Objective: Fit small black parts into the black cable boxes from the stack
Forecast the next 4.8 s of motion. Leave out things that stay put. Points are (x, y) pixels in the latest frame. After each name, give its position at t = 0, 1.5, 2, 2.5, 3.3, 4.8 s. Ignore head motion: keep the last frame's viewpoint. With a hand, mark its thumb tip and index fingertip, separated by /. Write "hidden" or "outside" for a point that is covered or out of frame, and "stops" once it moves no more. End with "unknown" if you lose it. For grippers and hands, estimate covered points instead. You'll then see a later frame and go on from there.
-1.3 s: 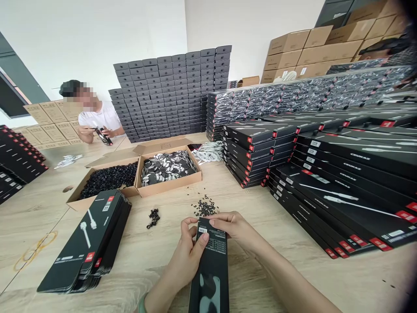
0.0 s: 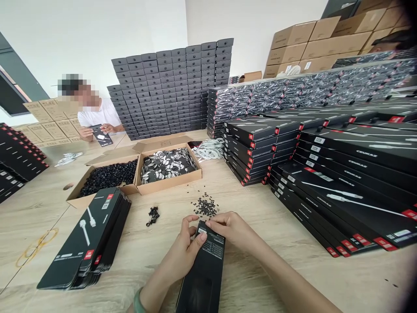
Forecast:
black cable box: (203, 274) (245, 265) hidden hidden hidden hidden
black cable box: (85, 235) (85, 235) hidden hidden (200, 234) (194, 224)
left hand: (203, 231)/(199, 219) (210, 266)/(203, 217) unknown
right hand: (205, 221)/(217, 236) (277, 276)/(259, 252) (388, 239)/(397, 227) (308, 218)/(337, 200) (183, 195)/(189, 195) (181, 190)/(184, 202)

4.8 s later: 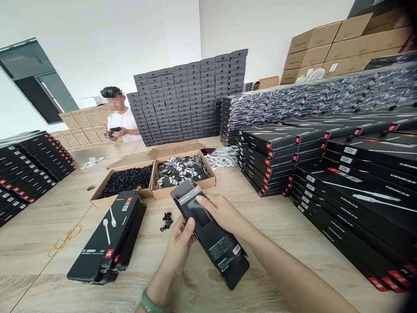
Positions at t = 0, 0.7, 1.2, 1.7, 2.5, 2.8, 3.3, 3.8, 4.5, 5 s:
black cable box: (210, 233) (185, 212) (168, 200) (207, 264) (202, 255) (203, 255) (208, 258) (206, 262) (203, 262) (198, 262)
left hand: (191, 215)/(194, 204) (193, 217)/(198, 219) (190, 215)/(194, 231) (196, 222)/(208, 218) (182, 215)/(178, 202) (183, 215)/(182, 206) (189, 216)/(191, 211) (195, 218)/(192, 210) (194, 219)/(190, 212) (188, 215)/(186, 206)
right hand: (197, 198)/(199, 210) (201, 216)/(202, 221) (195, 203)/(197, 210) (209, 215)/(204, 212) (193, 204)/(191, 197) (193, 203)/(196, 206) (202, 193)/(200, 196) (199, 201)/(196, 214) (199, 208)/(193, 208) (200, 217)/(189, 206)

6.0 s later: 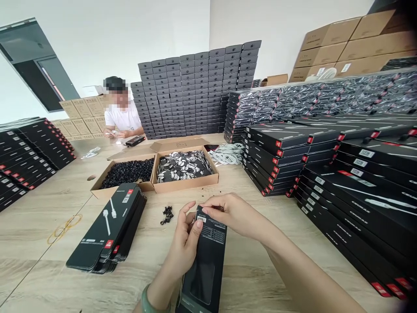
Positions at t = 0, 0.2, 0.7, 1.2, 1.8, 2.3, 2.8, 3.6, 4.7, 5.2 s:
black cable box: (204, 263) (204, 263) (204, 264) (200, 264) (221, 244) (206, 284) (198, 251) (199, 254) (197, 250) (195, 246)
left hand: (200, 219)/(197, 202) (202, 221)/(198, 203) (202, 221)/(199, 206) (198, 214)/(202, 207) (200, 215)/(190, 200) (210, 245)/(235, 267) (192, 216)/(215, 227) (194, 216)/(216, 225) (187, 209)/(211, 221) (196, 213)/(198, 200)
right hand: (203, 208)/(203, 221) (205, 209)/(209, 220) (206, 212)/(211, 219) (208, 218)/(202, 222) (207, 195)/(201, 199) (234, 280)/(211, 255) (209, 194)/(205, 196) (205, 201)/(205, 205) (198, 199)/(199, 202) (209, 198)/(206, 192)

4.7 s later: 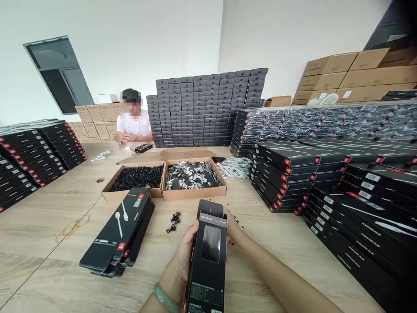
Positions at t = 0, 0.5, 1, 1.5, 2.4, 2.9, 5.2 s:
black cable box: (208, 261) (207, 256) (212, 256) (213, 256) (216, 257) (218, 256) hidden
left hand: (199, 218)/(222, 232) (209, 222)/(210, 210) (215, 235)/(212, 212) (222, 248)/(216, 219) (223, 249)/(214, 218) (223, 253)/(218, 225) unknown
right hand: (208, 209)/(208, 212) (223, 208)/(218, 203) (220, 210)/(223, 216) (223, 213)/(226, 221) (227, 215)/(233, 220) (232, 221)/(236, 228) (362, 261)/(349, 246)

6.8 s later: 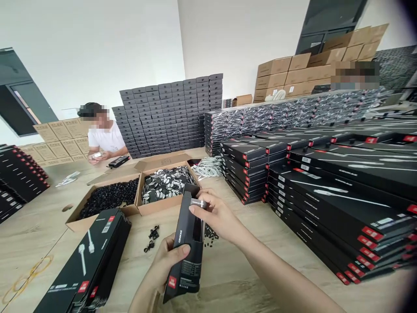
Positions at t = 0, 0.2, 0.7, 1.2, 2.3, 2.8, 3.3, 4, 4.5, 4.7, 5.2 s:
black cable box: (187, 243) (199, 246) (186, 230) (185, 252) (159, 232) (195, 266) (194, 266) (194, 270) (195, 274) (194, 277) (193, 277)
left hand: (193, 245)/(197, 238) (194, 238)/(200, 233) (185, 229)/(184, 216) (170, 222)/(177, 223) (184, 235)/(191, 241) (186, 230)/(178, 213) (175, 228)/(174, 221) (182, 229)/(182, 223) (188, 233)/(183, 225) (186, 232)/(180, 224) (185, 232)/(180, 224)
right hand: (191, 206)/(201, 211) (193, 206)/(199, 195) (184, 208)/(181, 208) (182, 214)/(186, 228) (189, 206)/(190, 210) (195, 203)/(196, 202) (186, 215)/(184, 218) (184, 211)/(180, 221) (189, 213)/(187, 221) (188, 221)/(183, 220) (191, 221)/(184, 221)

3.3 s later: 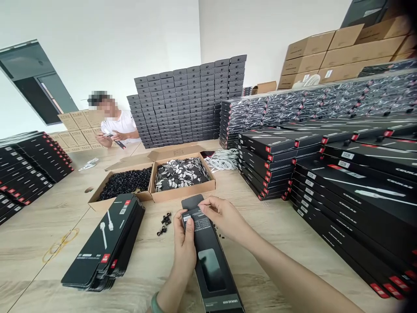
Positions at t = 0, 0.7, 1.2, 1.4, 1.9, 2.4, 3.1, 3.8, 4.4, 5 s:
black cable box: (210, 256) (211, 261) (212, 266) (211, 269) (210, 268) (211, 269) (205, 262) (203, 265) (200, 224) (207, 264)
left hand: (189, 217)/(188, 211) (197, 219)/(196, 213) (202, 224)/(197, 215) (200, 222)/(194, 215) (200, 222)/(194, 214) (201, 223)/(196, 214) (189, 215)/(189, 207) (190, 216)/(190, 210) (175, 208)/(172, 208) (212, 255)/(231, 254)
right hand: (201, 206)/(198, 209) (199, 202)/(194, 212) (205, 204)/(201, 213) (203, 212)/(197, 211) (206, 212)/(198, 212) (209, 212)/(201, 215) (201, 214)/(199, 210) (201, 215)/(201, 219) (204, 222)/(202, 207) (215, 206)/(207, 189)

